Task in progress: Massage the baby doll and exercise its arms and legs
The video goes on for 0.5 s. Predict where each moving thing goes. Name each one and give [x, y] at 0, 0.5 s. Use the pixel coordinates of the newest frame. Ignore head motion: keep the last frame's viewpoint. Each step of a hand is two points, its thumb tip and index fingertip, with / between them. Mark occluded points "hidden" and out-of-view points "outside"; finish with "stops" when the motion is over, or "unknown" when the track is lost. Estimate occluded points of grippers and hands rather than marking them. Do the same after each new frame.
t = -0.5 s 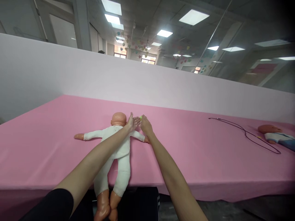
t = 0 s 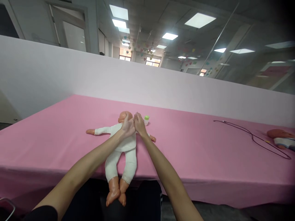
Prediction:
left hand: [131, 113]/[134, 114] [126, 119]/[130, 119]
right hand: [131, 116]/[134, 111] [126, 119]/[125, 114]

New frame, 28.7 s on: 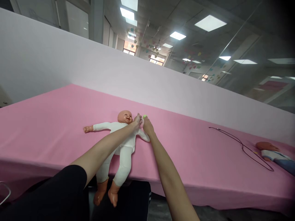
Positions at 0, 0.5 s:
right hand: [145, 123]/[143, 116] [137, 113]/[136, 110]

